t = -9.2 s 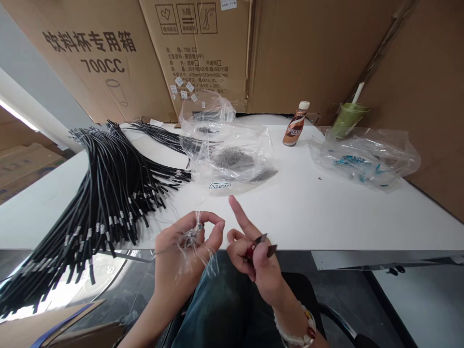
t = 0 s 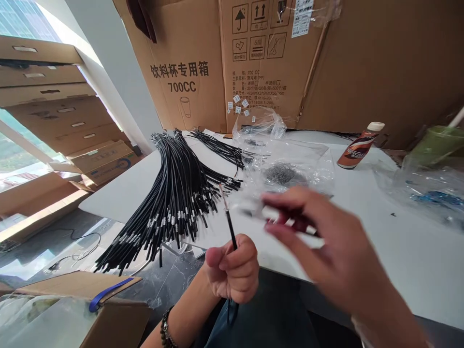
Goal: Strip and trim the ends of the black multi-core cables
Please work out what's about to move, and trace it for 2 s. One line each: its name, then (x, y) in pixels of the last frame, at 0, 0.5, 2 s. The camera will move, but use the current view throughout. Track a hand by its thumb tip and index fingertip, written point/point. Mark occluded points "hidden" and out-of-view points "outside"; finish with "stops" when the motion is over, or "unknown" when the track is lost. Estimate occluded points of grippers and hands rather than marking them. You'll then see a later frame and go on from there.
red thread snips: (283, 217) (317, 180) (332, 164)
right hand: (274, 213)/(268, 199) (317, 174)/(319, 174) (315, 167)/(324, 166)

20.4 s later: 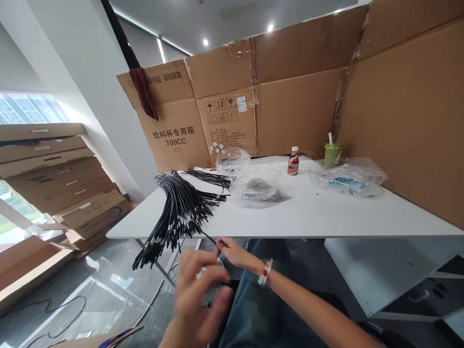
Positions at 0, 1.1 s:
black multi-core cable: (211, 241) (209, 220)
red thread snips: (218, 250) (270, 184)
left hand: (220, 279)/(225, 280) (244, 183)/(242, 187)
right hand: (216, 235)/(215, 234) (264, 185)/(275, 192)

